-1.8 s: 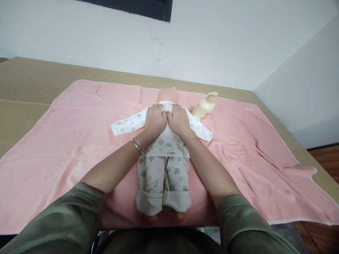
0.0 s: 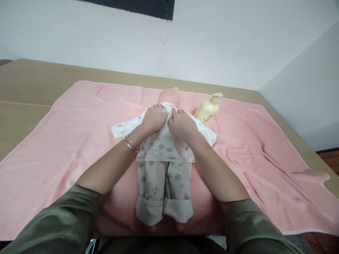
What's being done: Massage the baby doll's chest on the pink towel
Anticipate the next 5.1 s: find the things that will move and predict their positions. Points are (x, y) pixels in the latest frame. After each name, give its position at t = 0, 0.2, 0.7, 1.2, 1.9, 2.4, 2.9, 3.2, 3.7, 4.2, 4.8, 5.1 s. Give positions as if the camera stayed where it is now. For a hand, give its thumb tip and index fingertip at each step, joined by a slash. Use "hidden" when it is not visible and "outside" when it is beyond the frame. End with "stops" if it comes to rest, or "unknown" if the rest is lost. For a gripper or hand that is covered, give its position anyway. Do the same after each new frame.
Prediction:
left hand: (162, 112)/(165, 111) (165, 113)/(165, 111) (166, 112)/(164, 106) (166, 112)/(165, 110) (168, 112)/(164, 108) (167, 114)/(164, 116) (165, 110)/(163, 113) (166, 112)/(162, 113) (161, 111)/(163, 113) (163, 112)/(162, 113) (168, 122)/(167, 115) (162, 110)/(163, 112)
right hand: (171, 116)/(172, 111) (173, 113)/(176, 104) (171, 114)/(177, 111) (173, 110)/(177, 111) (173, 113)/(176, 112) (173, 111)/(173, 111) (172, 116)/(172, 117) (172, 113)/(172, 113) (171, 115)/(171, 115) (171, 113)/(174, 105) (171, 111)/(174, 106) (167, 120)/(171, 110)

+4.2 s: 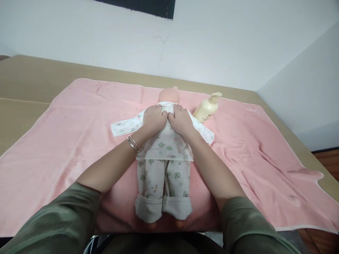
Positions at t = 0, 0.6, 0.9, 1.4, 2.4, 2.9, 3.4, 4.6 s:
left hand: (162, 110)/(162, 112) (167, 121)/(167, 114) (161, 109)/(163, 111) (162, 111)/(165, 108) (163, 111)/(165, 111) (164, 111)/(166, 109) stops
right hand: (170, 112)/(174, 104) (171, 110)/(174, 105) (167, 119)/(171, 109) (168, 116)/(172, 108) (166, 119)/(168, 109) (169, 113)/(171, 104) (169, 112)/(171, 104) (170, 111)/(172, 107)

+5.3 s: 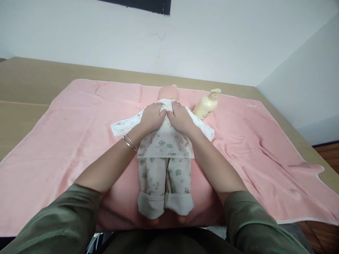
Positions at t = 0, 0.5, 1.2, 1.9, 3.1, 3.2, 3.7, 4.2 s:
left hand: (164, 108)/(163, 109) (159, 105)/(162, 107) (143, 89)/(149, 89) (146, 84)/(151, 87) (196, 67)/(201, 78) (196, 69)/(201, 79) (152, 66)/(174, 60) (106, 89)/(150, 51)
right hand: (168, 110)/(170, 104) (172, 106)/(174, 90) (162, 115)/(161, 106) (160, 116)/(160, 104) (206, 82)/(202, 79) (205, 82)/(200, 81) (202, 88)/(198, 91) (200, 89)/(198, 93)

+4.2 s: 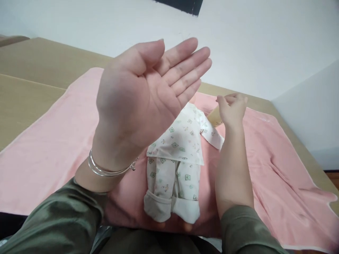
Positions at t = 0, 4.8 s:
left hand: (142, 85)/(196, 53) (203, 112)/(215, 111)
right hand: (220, 96)/(217, 101) (211, 97)/(200, 88)

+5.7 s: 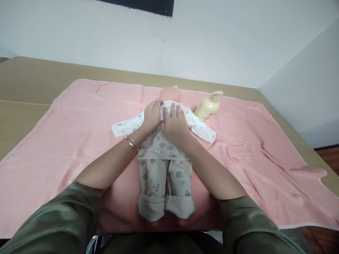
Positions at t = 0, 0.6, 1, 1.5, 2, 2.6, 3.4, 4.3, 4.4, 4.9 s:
left hand: (157, 95)/(164, 102) (159, 102)/(164, 104) (157, 103)/(162, 105) (160, 110)/(163, 105) (167, 118)/(167, 106) (166, 116)/(163, 110) (170, 120)/(167, 109) (166, 111)/(164, 106) (169, 115)/(166, 107) (164, 108)/(164, 106)
right hand: (162, 119)/(165, 106) (163, 117)/(158, 106) (162, 117)/(165, 105) (165, 119)/(167, 107) (173, 107)/(176, 104) (175, 109)/(175, 106) (176, 110)/(177, 105) (172, 109)/(172, 104) (172, 109)/(171, 105) (170, 113)/(172, 108)

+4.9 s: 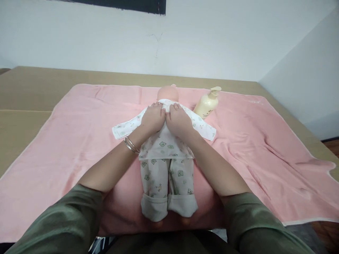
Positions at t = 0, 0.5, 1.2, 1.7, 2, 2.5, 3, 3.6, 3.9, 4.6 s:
left hand: (162, 108)/(163, 106) (163, 109)/(163, 113) (163, 110)/(163, 111) (163, 111)/(165, 113) (165, 111)/(164, 111) (165, 109)/(165, 110) (164, 110)/(163, 106) (164, 116)/(164, 119) (165, 109)/(165, 111) (163, 109)/(165, 115)
right hand: (168, 112)/(170, 107) (168, 116)/(175, 108) (168, 110)/(173, 105) (170, 117)/(173, 109) (172, 112)/(172, 111) (170, 116)/(174, 112) (171, 110)/(174, 106) (169, 110)/(174, 104) (169, 117)/(172, 114) (175, 124)/(172, 125)

